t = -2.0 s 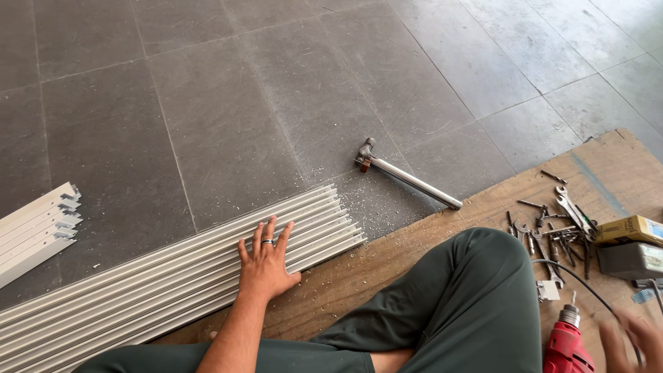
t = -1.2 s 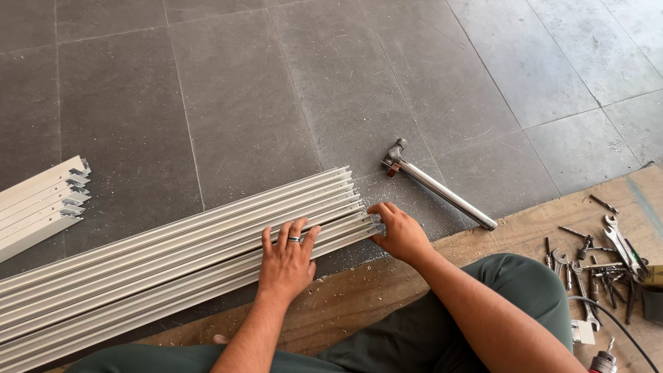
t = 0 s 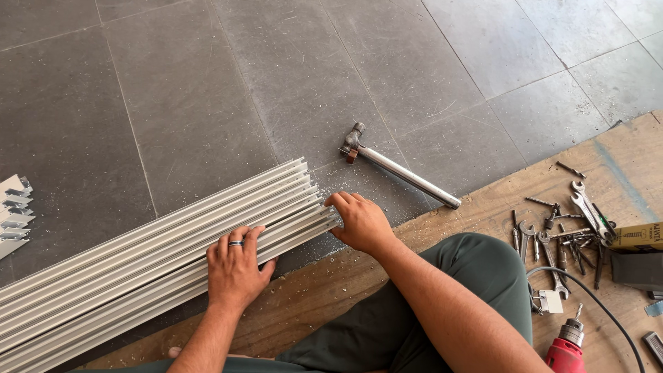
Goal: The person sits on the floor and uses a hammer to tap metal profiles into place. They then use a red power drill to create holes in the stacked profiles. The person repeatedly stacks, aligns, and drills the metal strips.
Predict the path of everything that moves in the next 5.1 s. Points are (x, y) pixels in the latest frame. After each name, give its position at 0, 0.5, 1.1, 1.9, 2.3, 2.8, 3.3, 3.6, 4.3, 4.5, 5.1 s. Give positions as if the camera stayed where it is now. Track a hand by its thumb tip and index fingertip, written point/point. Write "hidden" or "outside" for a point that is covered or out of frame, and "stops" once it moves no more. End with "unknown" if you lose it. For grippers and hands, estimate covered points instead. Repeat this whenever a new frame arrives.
bundle of white metal profiles: (176, 286) (173, 288) (158, 301) (154, 309) (125, 317) (113, 313) (91, 330) (80, 346) (103, 350) (57, 321) (17, 120)
left hand: (272, 266)/(256, 227) (271, 265)/(257, 227) (273, 257)/(260, 237) (271, 275)/(262, 237) (260, 273)/(241, 220) (155, 241)/(119, 210) (162, 234)/(131, 207) (161, 258)/(170, 267) (160, 287)/(181, 289) (131, 270)/(118, 277) (59, 165)/outside
right hand: (333, 231)/(330, 205) (332, 232)/(328, 206) (326, 229)/(328, 206) (328, 243)/(326, 210) (317, 237)/(320, 203) (242, 284)/(225, 249) (229, 272)/(216, 256) (237, 283)/(225, 261) (260, 290)/(245, 281) (237, 284)/(220, 261) (251, 171)/(261, 136)

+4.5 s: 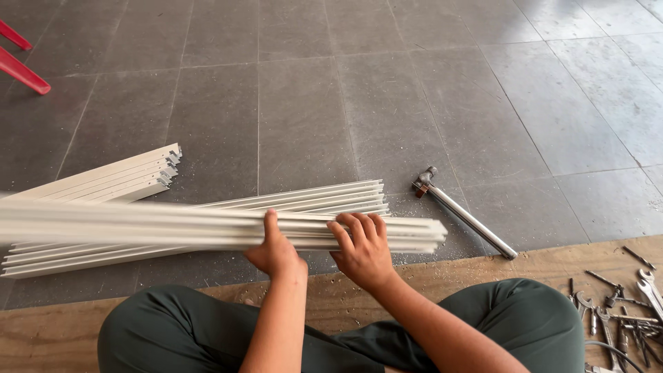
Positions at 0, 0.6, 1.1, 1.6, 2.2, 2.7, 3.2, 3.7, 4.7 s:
bundle of white metal profiles: (223, 228) (258, 98) (299, 226) (261, 243) (248, 248) (242, 252) (237, 254) (216, 254) (216, 254)
bundle of white metal profiles: (197, 241) (197, 241) (197, 241) (197, 241) (197, 241) (197, 241) (197, 241) (197, 241) (207, 207)
left hand: (270, 211)/(252, 219) (270, 127)/(245, 94) (249, 260)/(266, 223) (212, 266)/(230, 237) (227, 269)/(231, 247) (217, 269)/(219, 254) (224, 268)/(226, 257) (267, 239)/(256, 224) (231, 210)/(222, 177)
right hand: (332, 246)/(331, 219) (371, 159)/(374, 144) (508, 205)/(471, 200) (442, 197)/(446, 206) (404, 214)/(415, 231) (405, 217)/(413, 222) (399, 222)/(402, 228) (386, 211)/(394, 195) (395, 190)/(423, 162)

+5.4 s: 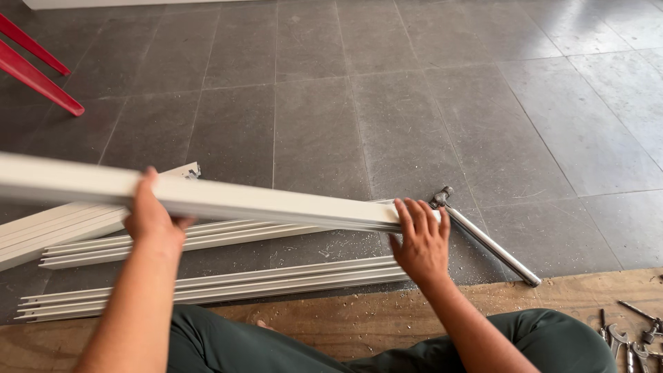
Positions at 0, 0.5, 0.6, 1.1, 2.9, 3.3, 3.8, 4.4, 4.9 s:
bundle of white metal profiles: (202, 199) (238, 250) (237, 253) (219, 257) (242, 271) stops
bundle of white metal profiles: (215, 235) (215, 235) (215, 235) (215, 235) hidden (189, 85) (250, 228) (231, 242) (244, 244)
left hand: (149, 171)/(149, 188) (200, 236)/(163, 273) (203, 238)/(161, 274) (260, 247)/(236, 230) unknown
right hand: (389, 238)/(398, 200) (391, 243)/(380, 214) (389, 243)/(379, 214) (376, 252)/(368, 218) (385, 206)/(387, 191) (366, 210)/(375, 179) (382, 225)/(368, 198) (378, 235)/(366, 207) (381, 289)/(369, 250)

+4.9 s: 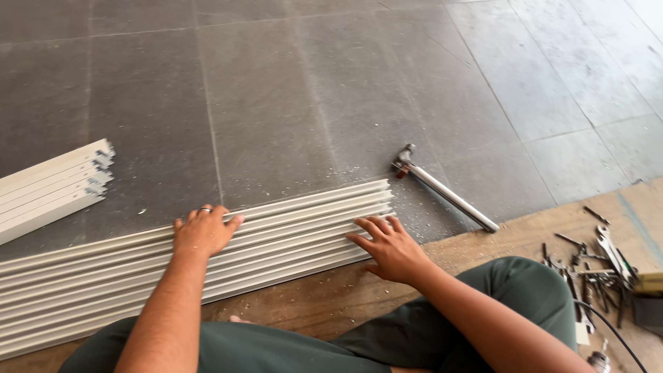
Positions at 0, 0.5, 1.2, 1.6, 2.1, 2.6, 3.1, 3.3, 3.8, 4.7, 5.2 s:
ball-peen hammer with steel handle: (440, 190) (440, 190) (440, 190) (440, 190) (440, 190) (440, 190) (440, 190) (440, 190) (440, 190) (442, 184) (461, 228)
small metal jig block: (401, 172) (401, 172) (415, 177) (380, 236) (378, 267) (381, 233) stops
bundle of white metal profiles: (199, 230) (207, 225) (215, 223) stops
left hand: (241, 218)/(225, 212) (235, 214)/(219, 206) (327, 220)/(319, 196) (391, 245)/(382, 224) (380, 274)/(375, 262) (391, 240)/(380, 227) stops
right hand: (362, 271)/(346, 231) (364, 254)/(352, 223) (414, 186)/(413, 177) (398, 244)/(388, 227) (393, 269)/(382, 258) (425, 199)/(427, 190) (423, 189)/(424, 182) (423, 187)/(424, 181) (421, 189)/(423, 182) (436, 182)/(439, 186) (440, 233)/(444, 221)

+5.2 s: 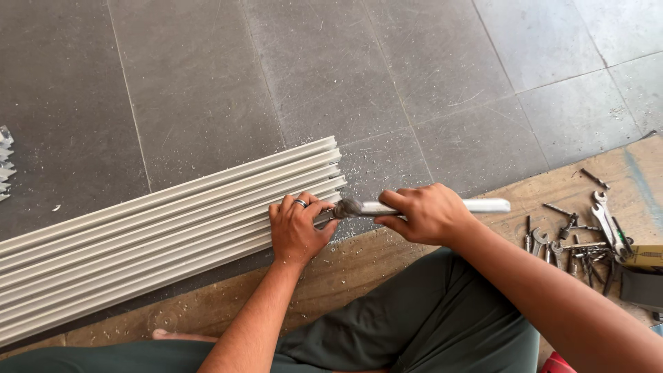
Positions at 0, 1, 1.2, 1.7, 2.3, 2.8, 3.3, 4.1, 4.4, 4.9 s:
ball-peen hammer with steel handle: (409, 208) (393, 167) (393, 168) (391, 167) (389, 174) (397, 160) (399, 161) (396, 167) stops
small metal jig block: (328, 214) (324, 200) (322, 201) (324, 200) (323, 199) (327, 196) (330, 186) stops
left hand: (338, 222)/(327, 209) (330, 209)/(315, 192) (325, 213)/(314, 197) (330, 211)/(319, 195) (329, 210)/(320, 197) (330, 202)/(315, 189) (330, 197)/(316, 183) stops
right hand: (380, 219)/(388, 202) (371, 160)/(382, 161) (370, 160)/(382, 162) (368, 160)/(380, 162) (370, 179)/(375, 165) (380, 158)/(386, 159) (380, 154)/(387, 151) (374, 160)/(381, 158) stops

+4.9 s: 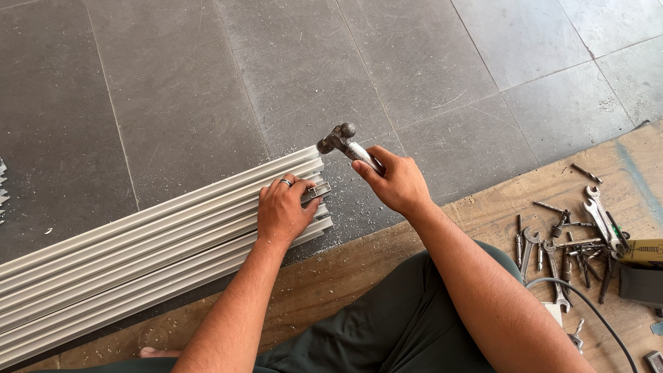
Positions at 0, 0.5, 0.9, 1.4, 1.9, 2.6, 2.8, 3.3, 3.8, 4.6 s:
ball-peen hammer with steel handle: (378, 169) (384, 180) (389, 162) (389, 161) (386, 161) (384, 163) (384, 164) (376, 164) (382, 158) (384, 160)
small metal jig block: (317, 192) (321, 190) (318, 187) (316, 187) (309, 175) (313, 175) (313, 176) (315, 176) (317, 181) (313, 161)
bundle of white metal profiles: (167, 248) (167, 248) (167, 248) (165, 249) (164, 247) (164, 247) (164, 247) (164, 247) (166, 251) (172, 261)
left hand: (320, 203)/(310, 188) (325, 199)/(316, 187) (325, 195)/(312, 183) (319, 194)/(305, 186) (313, 186)/(300, 171) (317, 188)/(306, 172) (317, 188)/(305, 171) (318, 186)/(308, 173) (317, 191)/(307, 176) (311, 173)/(301, 160)
right hand: (354, 164)/(365, 161) (355, 188)/(363, 167) (363, 159)/(374, 143) (364, 156)/(374, 144) (362, 158)/(372, 147) (359, 161)/(371, 151) (358, 161)/(371, 152) (350, 167)/(360, 145) (356, 158)/(366, 144) (362, 157)/(373, 148)

